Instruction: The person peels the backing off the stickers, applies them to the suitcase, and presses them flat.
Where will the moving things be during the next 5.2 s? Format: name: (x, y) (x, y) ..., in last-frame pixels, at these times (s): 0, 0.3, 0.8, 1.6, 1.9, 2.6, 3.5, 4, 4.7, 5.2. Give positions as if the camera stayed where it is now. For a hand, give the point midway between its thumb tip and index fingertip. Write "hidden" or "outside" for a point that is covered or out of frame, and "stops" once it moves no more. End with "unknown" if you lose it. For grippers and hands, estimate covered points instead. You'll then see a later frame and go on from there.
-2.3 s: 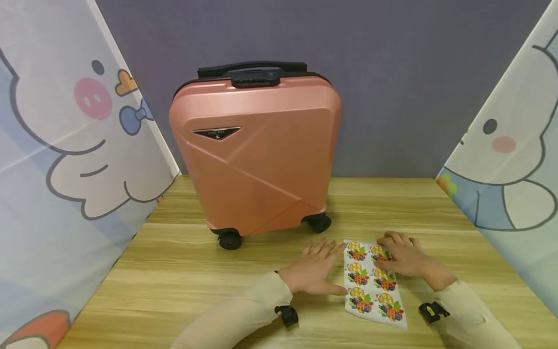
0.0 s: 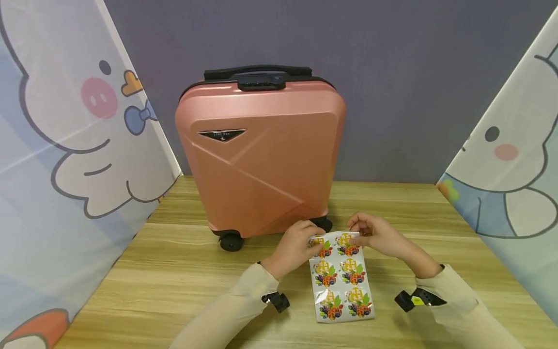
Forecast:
white sticker backing sheet: (340, 276) (337, 274) (330, 272) (323, 272) (324, 272) (328, 275) (333, 272) (339, 279) (350, 280) (350, 282)
round fruit sticker: (322, 247) (319, 244) (314, 241) (313, 240) (313, 240) (318, 243) (319, 239) stops
round fruit sticker: (348, 244) (345, 243) (340, 242) (339, 245) (339, 245) (343, 246) (346, 244) (351, 252) (361, 255) (360, 254)
left hand: (327, 243) (323, 244) (316, 240) (313, 240) (314, 241) (314, 242) (314, 236) (311, 235) stops
right hand: (352, 239) (348, 239) (344, 238) (345, 240) (346, 240) (349, 236) (352, 240) (359, 244) (367, 251) (358, 236)

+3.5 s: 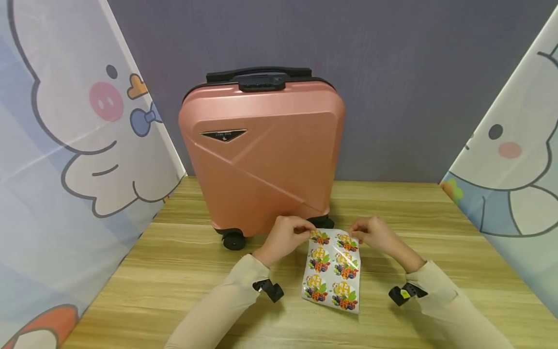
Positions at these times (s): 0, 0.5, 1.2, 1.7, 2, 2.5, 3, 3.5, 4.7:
white sticker backing sheet: (332, 269) (340, 276) (351, 277) stops
round fruit sticker: (320, 238) (318, 237) (319, 237) (319, 234) (320, 235) (319, 232) (319, 232) (314, 227) (304, 187)
round fruit sticker: (347, 242) (353, 250) (362, 253) (362, 253) (362, 253) hidden hidden hidden hidden
left hand: (315, 235) (312, 234) (312, 233) (312, 229) (312, 229) (311, 227) (312, 226) (307, 218) (296, 175)
right hand: (353, 239) (361, 243) (369, 250) (360, 235) (350, 228) (337, 232) (333, 236) (328, 230) (316, 192)

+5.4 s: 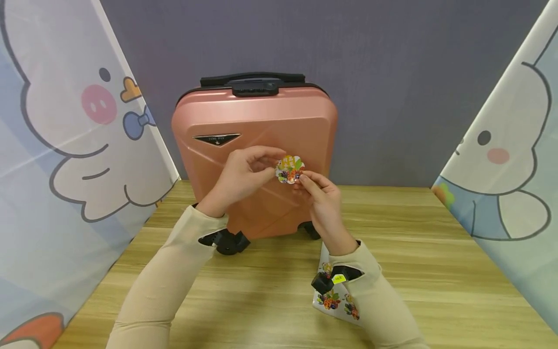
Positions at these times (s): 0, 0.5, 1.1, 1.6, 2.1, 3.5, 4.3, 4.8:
round fruit sticker: (289, 170) (286, 154) (284, 142) stops
left hand: (278, 160) (273, 148) (273, 138) (271, 135) (267, 134) (267, 128) (271, 141) (270, 152)
right hand: (302, 175) (301, 167) (297, 159) (297, 158) (293, 163) (312, 151) (305, 152) (309, 157)

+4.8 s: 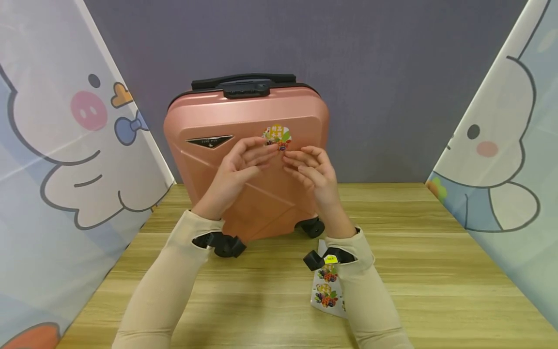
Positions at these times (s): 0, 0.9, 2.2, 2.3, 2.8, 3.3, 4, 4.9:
white sticker backing sheet: (336, 282) (336, 282) (336, 282) (336, 282) (336, 282) (338, 275) (336, 273) (332, 271)
round fruit sticker: hidden hidden (351, 254) (351, 254) (351, 254) (353, 255) (350, 252) (344, 245)
left hand: (262, 152) (272, 173) (320, 231) (322, 233) (330, 241) (335, 248) (332, 244) (338, 234)
right hand: (301, 156) (320, 165) (356, 222) (357, 226) (366, 247) (363, 258) (359, 255) (354, 241)

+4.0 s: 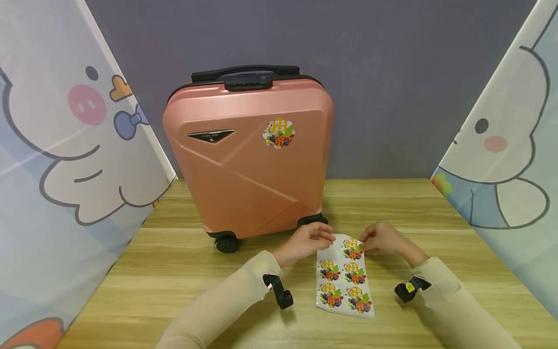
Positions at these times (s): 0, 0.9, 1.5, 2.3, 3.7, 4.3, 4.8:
white sticker backing sheet: (344, 274) (340, 274) (333, 271) (325, 263) stops
round fruit sticker: (353, 249) (347, 243) (340, 237) stops
left hand: (335, 241) (342, 231) (340, 229) (335, 229) (331, 232) (329, 235) (331, 237)
right hand: (362, 252) (358, 238) (350, 232) stops

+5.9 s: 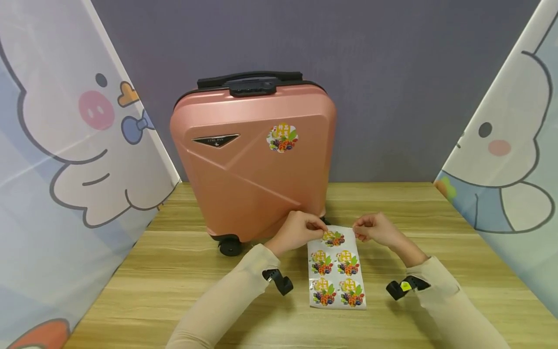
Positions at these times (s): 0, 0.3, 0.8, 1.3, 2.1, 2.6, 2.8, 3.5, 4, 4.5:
white sticker backing sheet: (335, 267) (342, 269) (349, 271) stops
round fruit sticker: (333, 238) (330, 238) (326, 238) (325, 238) (322, 234) (322, 233) (322, 231) (320, 227) (318, 225) (315, 215)
left hand: (327, 236) (325, 235) (321, 234) (319, 231) (317, 227) (317, 224) (317, 223) (316, 219) (314, 217) (310, 207)
right hand: (357, 234) (361, 239) (365, 242) (360, 233) (335, 231) (333, 232) (334, 231) (334, 229) (332, 228) (329, 217)

